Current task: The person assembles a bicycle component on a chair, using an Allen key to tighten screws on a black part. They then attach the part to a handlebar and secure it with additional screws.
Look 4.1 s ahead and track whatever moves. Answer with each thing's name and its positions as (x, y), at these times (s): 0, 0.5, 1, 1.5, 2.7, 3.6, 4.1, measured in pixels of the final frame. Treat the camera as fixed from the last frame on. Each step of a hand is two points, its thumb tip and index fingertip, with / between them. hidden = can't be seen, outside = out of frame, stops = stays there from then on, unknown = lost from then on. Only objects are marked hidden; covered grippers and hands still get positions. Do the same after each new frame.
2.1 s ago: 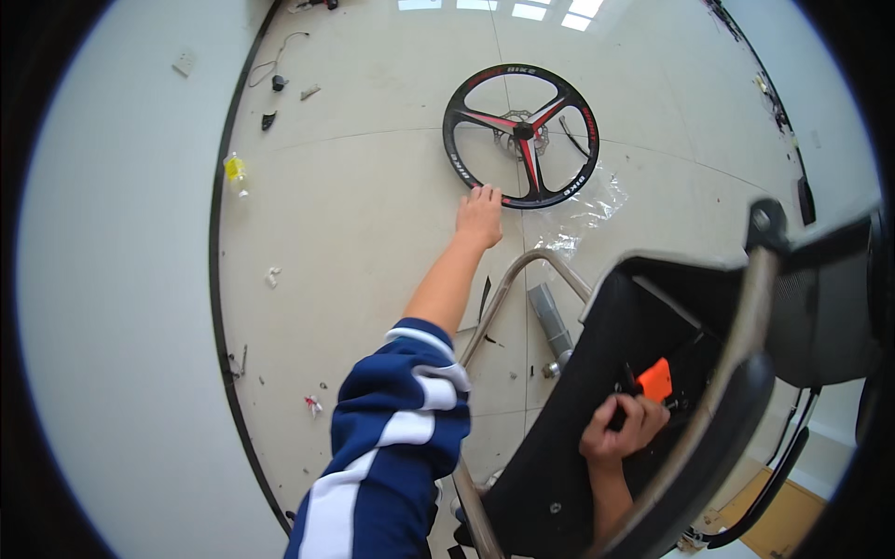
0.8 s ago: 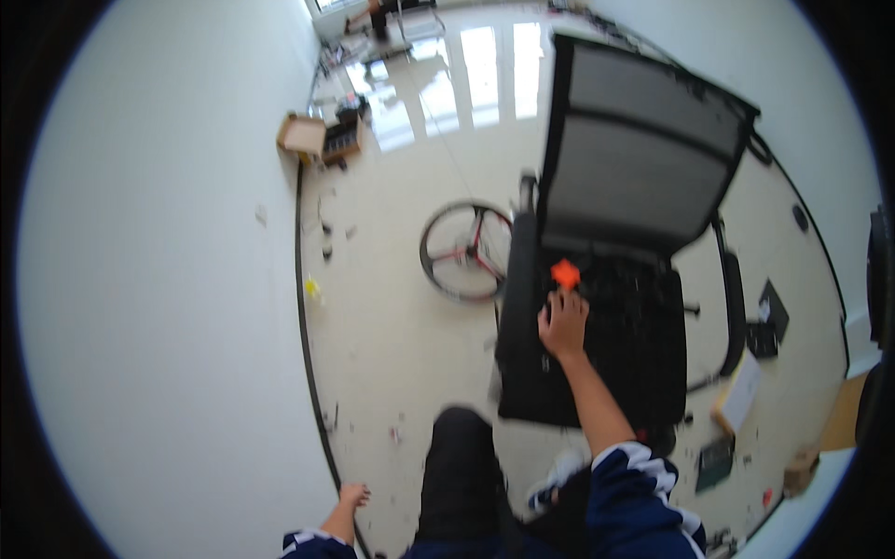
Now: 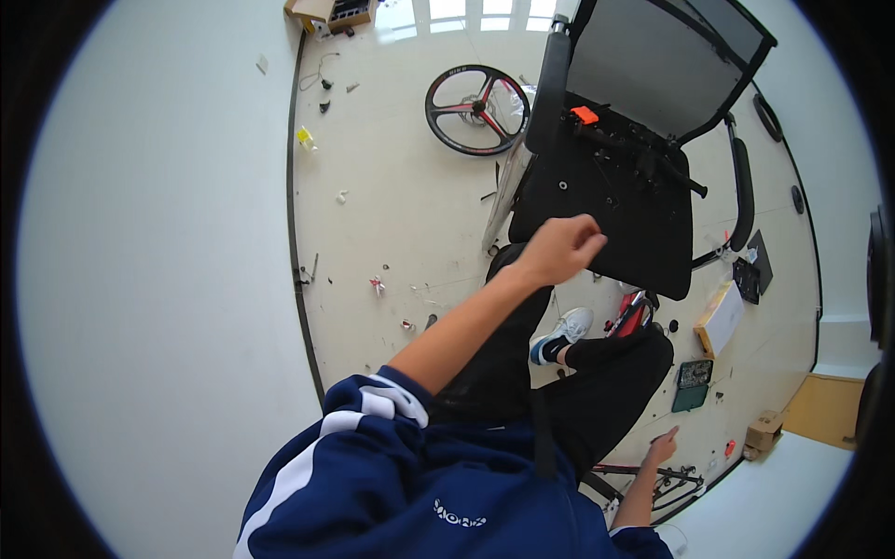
red bicycle frame: (631, 313) (647, 304) (658, 297) (645, 318) (645, 320) (614, 312) (614, 312)
left hand: (601, 241)/(594, 240) (664, 289)/(660, 284) (630, 246)/(629, 246) (619, 221)/(607, 225) stops
right hand: (676, 425)/(657, 437) (669, 400)/(660, 412) (614, 371)/(613, 375) (568, 361)/(573, 373) (574, 374)/(571, 387) (590, 317)/(599, 324) (622, 360)/(625, 369)

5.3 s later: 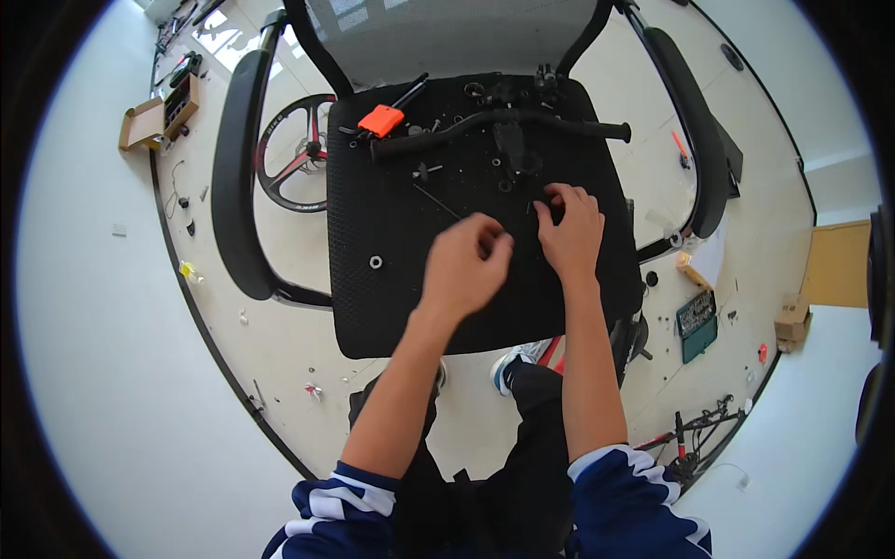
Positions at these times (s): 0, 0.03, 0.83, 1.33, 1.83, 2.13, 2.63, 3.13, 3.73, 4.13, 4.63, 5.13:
black handlebar stem: (513, 148) (513, 148) (546, 173) (507, 190) (466, 191) (473, 178) (480, 200) (490, 216) (492, 265) (491, 263) (502, 259) (477, 264)
long black Allen key: (531, 212) (531, 212) (531, 212) (533, 210) (535, 208) (561, 220) (529, 195) (531, 218) (541, 257) (606, 224) (532, 231) (516, 254)
left hand: (505, 240)/(498, 235) (494, 230)/(488, 226) (445, 182)/(420, 145) (482, 158)/(496, 179) (437, 178)/(451, 177) (469, 195)/(474, 163) (505, 217)/(481, 175) (509, 246)/(500, 208) (494, 295)/(525, 284) (486, 296)/(513, 268) (501, 275)/(496, 239) (479, 292)/(480, 265)
right hand: (541, 217)/(546, 207) (542, 212)/(546, 204) (563, 183)/(558, 175) (553, 183)/(526, 200) (537, 208)/(543, 195) (560, 180)/(563, 180) (529, 190)/(524, 192) (532, 220)/(527, 212) (524, 265)/(530, 255) (598, 216)/(594, 232) (534, 232)/(535, 234) (512, 261)/(518, 254)

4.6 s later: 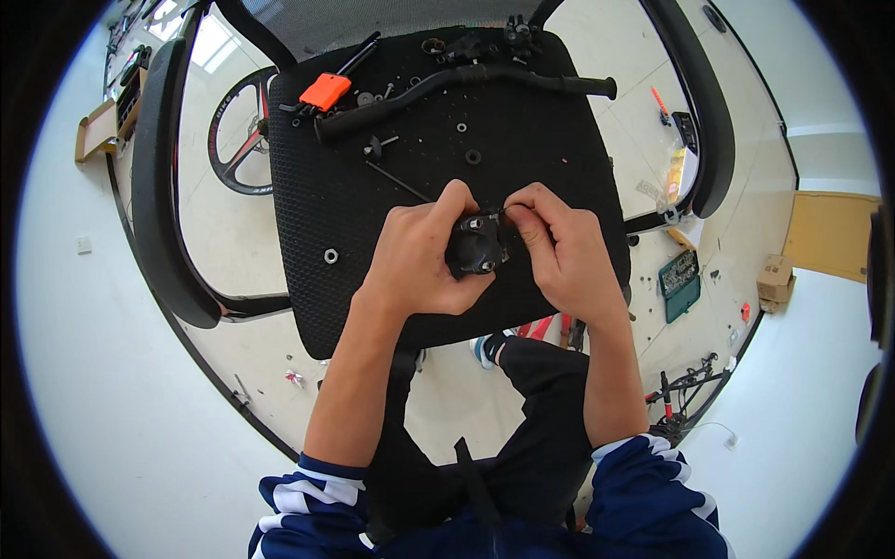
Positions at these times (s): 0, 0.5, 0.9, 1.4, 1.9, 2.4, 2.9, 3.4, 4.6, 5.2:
black handlebar stem: (475, 245) (447, 258) (448, 262) (457, 307) (462, 215) (460, 236) (460, 285) (460, 397) (450, 287) (500, 267)
long black Allen key: (510, 211) (491, 240) (487, 245) (526, 285) (498, 227) (484, 247) hidden hidden (486, 266) (553, 289)
left hand: (475, 260)/(467, 220) (450, 291)/(450, 253) (451, 286)/(437, 254) (426, 300)/(475, 322) (480, 227)/(439, 202) (476, 249)/(441, 224) (469, 309)/(468, 302) (448, 370)/(474, 414) (473, 341)/(473, 312) (517, 305)/(508, 274)
right hand: (513, 212)/(514, 214) (488, 248)/(494, 239) (484, 248)/(489, 246) (523, 276)/(530, 275) (498, 219)/(504, 237) (478, 244)/(491, 241) (466, 292)/(479, 286) (463, 354)/(480, 341) (486, 271)/(493, 268) (567, 290)/(563, 286)

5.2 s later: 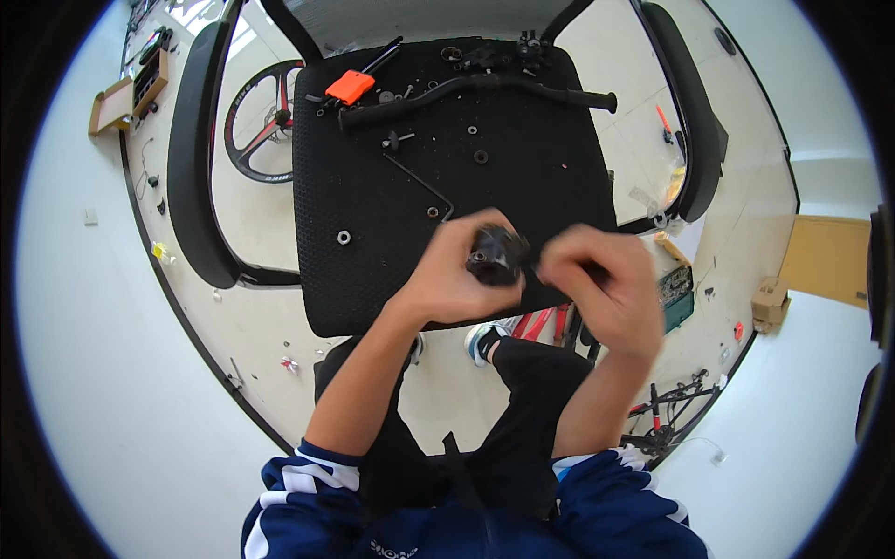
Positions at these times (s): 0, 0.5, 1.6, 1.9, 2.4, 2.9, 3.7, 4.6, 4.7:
black handlebar stem: (496, 256) (467, 221) (460, 217) (449, 195) (457, 196) (451, 188) (424, 173) (457, 189) (464, 191)
long black Allen key: (543, 270) (505, 218) (601, 173) (565, 193) (546, 192) (536, 180) (490, 148) (543, 171) (544, 175)
left hand: (511, 292)/(504, 263) (478, 206)/(455, 190) (507, 245)/(471, 218) (496, 198)/(452, 174) (491, 194)/(455, 166) (480, 187)/(445, 160) (459, 164)/(422, 155) (482, 191)/(454, 167) (484, 190)/(458, 168)
right hand: (555, 270)/(552, 268) (509, 215)/(512, 219) (598, 177)/(587, 182) (577, 179)/(564, 172) (529, 184)/(529, 176) (512, 184)/(505, 169) (509, 143)/(524, 150) (516, 173)/(513, 175) (516, 177)/(514, 178)

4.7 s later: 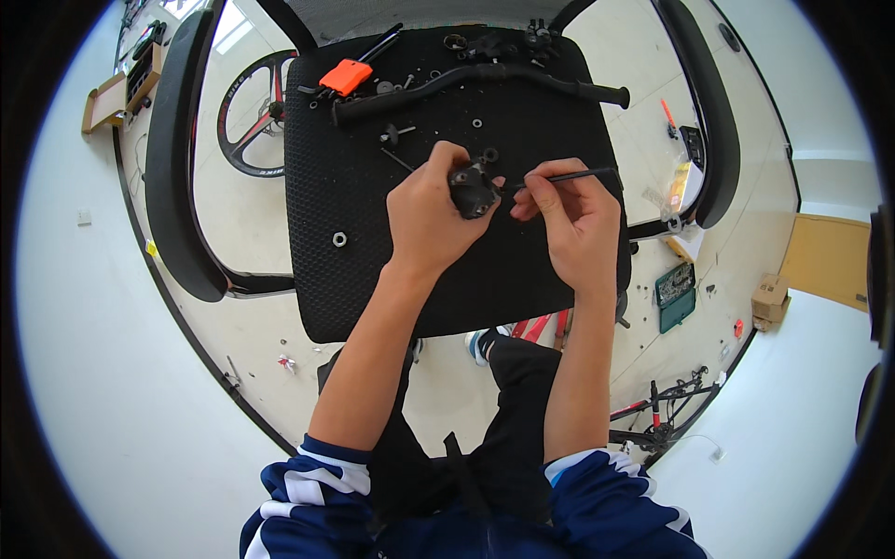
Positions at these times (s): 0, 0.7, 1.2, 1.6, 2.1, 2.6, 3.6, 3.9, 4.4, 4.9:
black handlebar stem: (473, 189) (481, 191) (485, 221) (483, 187) (479, 191) (479, 183) (438, 167) (427, 167) (460, 178) (471, 185)
long black Allen key: (562, 176) (562, 180) (577, 167) (559, 157) (566, 163) (571, 176) (495, 180) (491, 195) (552, 147) (551, 154)
left hand: (494, 188)/(467, 165) (506, 206)/(478, 181) (541, 238)/(511, 240) (517, 198)/(474, 175) (516, 198)/(474, 172) (505, 193)/(470, 162) (469, 172)/(431, 155) (471, 174)/(443, 172) (478, 187)/(456, 158) (488, 200)/(465, 167)
right hand: (531, 177)/(527, 177) (543, 185)/(538, 167) (545, 201)/(538, 175) (534, 163)/(531, 151) (536, 164)/(543, 123) (531, 181)/(522, 176) (509, 215)/(499, 196) (507, 205)/(492, 190) (552, 148)/(549, 139) (545, 150)/(543, 142)

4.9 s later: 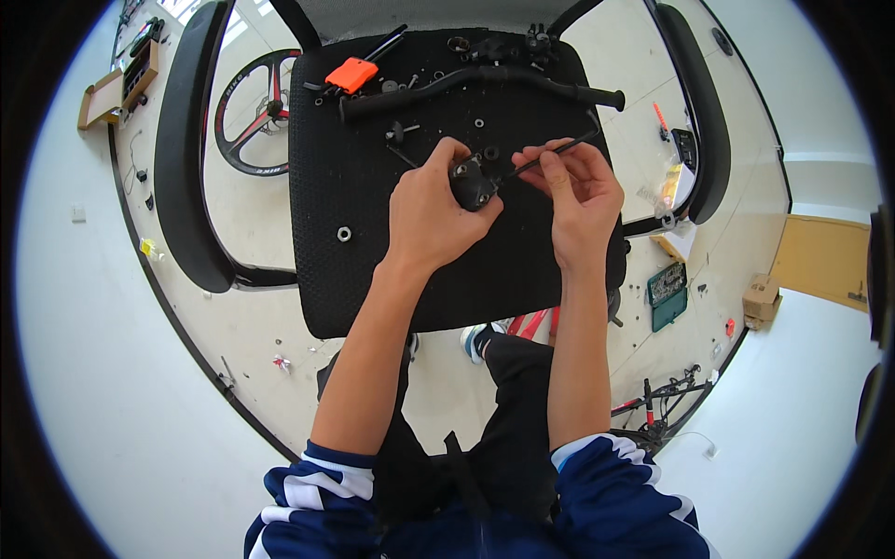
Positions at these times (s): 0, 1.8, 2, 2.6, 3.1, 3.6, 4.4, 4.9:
black handlebar stem: (473, 183) (486, 197) stops
long black Allen key: (552, 154) (549, 154) (546, 153) (547, 148) (537, 148) (550, 144) (533, 141) (538, 138)
left hand: (489, 198)/(468, 166) (495, 216)/(479, 180) (498, 212)/(480, 175) (495, 213)/(476, 177) (485, 213)/(466, 176) (498, 211)/(478, 175) stops
right hand: (545, 150)/(543, 143) (552, 147)/(535, 150) (546, 146)/(533, 147) (531, 159)/(529, 147) (516, 151)/(513, 148) (520, 147)/(528, 132) (512, 149)/(504, 135) (515, 145)/(512, 139)

